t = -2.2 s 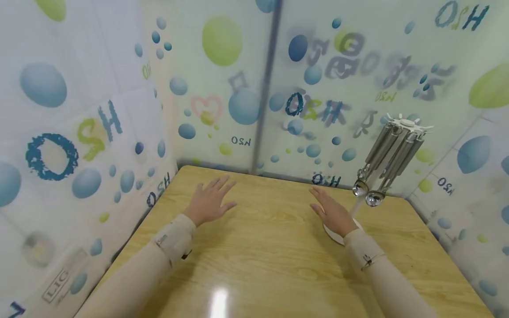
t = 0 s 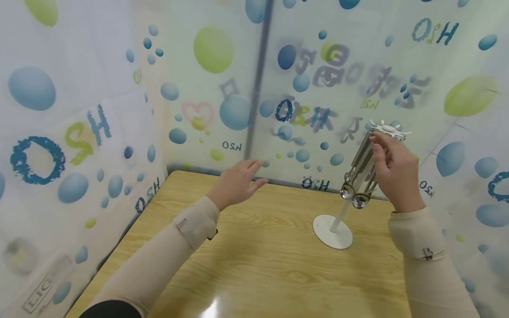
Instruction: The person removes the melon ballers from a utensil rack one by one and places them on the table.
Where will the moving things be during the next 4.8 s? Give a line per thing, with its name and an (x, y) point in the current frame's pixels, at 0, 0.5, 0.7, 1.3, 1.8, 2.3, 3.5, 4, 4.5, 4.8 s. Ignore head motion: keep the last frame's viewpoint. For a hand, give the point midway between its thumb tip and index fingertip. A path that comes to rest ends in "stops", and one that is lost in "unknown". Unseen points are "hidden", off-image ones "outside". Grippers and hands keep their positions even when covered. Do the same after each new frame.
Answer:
left hand: (264, 172) (275, 173) (279, 174) (286, 178) (292, 179) (305, 178) (352, 160) (361, 155) (364, 153) (365, 152)
right hand: (372, 138) (407, 125) (414, 122) (403, 129) (400, 132) stops

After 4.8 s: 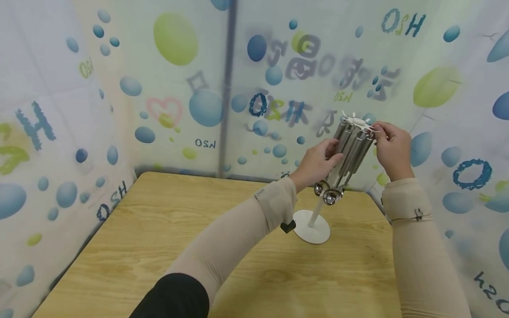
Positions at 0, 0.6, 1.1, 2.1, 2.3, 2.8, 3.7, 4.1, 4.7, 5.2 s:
steel melon baller: (335, 156) (331, 159) (330, 159) (313, 171) (308, 175) (294, 192) (285, 221) (282, 226) stops
left hand: (337, 147) (335, 147) (334, 144) (313, 152) (309, 156) (295, 174) (283, 202) (282, 209) (280, 216) (280, 218)

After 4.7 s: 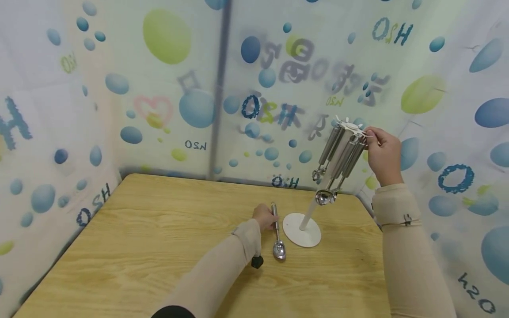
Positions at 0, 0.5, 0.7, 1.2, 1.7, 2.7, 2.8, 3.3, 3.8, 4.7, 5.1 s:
steel melon baller: (278, 231) (278, 232) (279, 234) (293, 250) stops
steel melon baller: (338, 166) (338, 166) (338, 166) (338, 166) (338, 166) (338, 166) (338, 166) (338, 168) (340, 173) (327, 184) (317, 189)
left hand: (272, 219) (272, 221) (272, 220) (276, 201) (303, 180) (332, 164) (335, 163) (341, 162) (345, 164) (330, 172) (320, 174)

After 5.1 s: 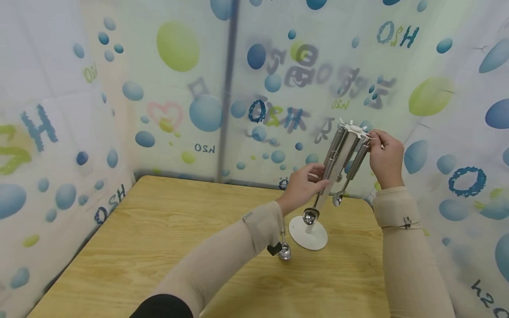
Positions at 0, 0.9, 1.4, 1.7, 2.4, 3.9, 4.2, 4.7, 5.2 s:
steel melon baller: (321, 190) (288, 196) (277, 206) (274, 210) (270, 221) (268, 232) (268, 231) (267, 210) (267, 210)
left hand: (324, 175) (290, 180) (277, 187) (273, 192) (268, 203) (266, 221) (265, 221) (266, 210) (302, 201)

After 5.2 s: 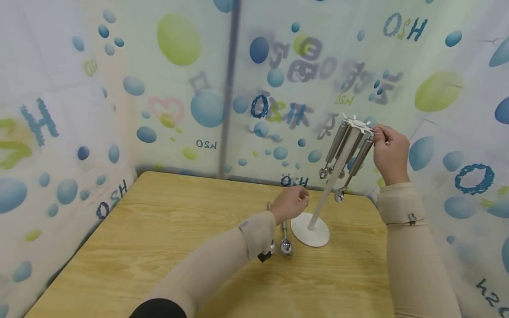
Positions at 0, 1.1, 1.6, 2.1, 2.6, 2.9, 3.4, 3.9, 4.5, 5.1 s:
steel melon baller: (353, 169) (353, 169) (357, 171) (359, 177) (358, 179) (357, 177) (358, 178) (338, 185) (312, 194) (291, 196)
left hand: (304, 198) (349, 174) (356, 169) (362, 168) (362, 169) (362, 168) (360, 175) (344, 180) (320, 183) (296, 182)

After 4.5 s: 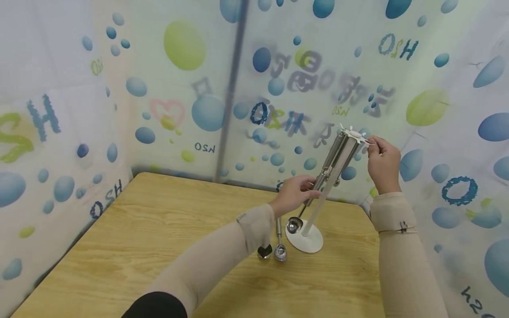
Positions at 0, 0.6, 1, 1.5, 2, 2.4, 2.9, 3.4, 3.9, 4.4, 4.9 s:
steel melon baller: (309, 200) (290, 201) (273, 204) (258, 213) (253, 224) (251, 225) (253, 228) (251, 229) (252, 229) (256, 234) (256, 234)
left hand: (317, 188) (294, 187) (274, 185) (258, 193) (251, 202) (248, 205) (251, 211) (249, 219) (247, 217) (249, 199) (277, 186)

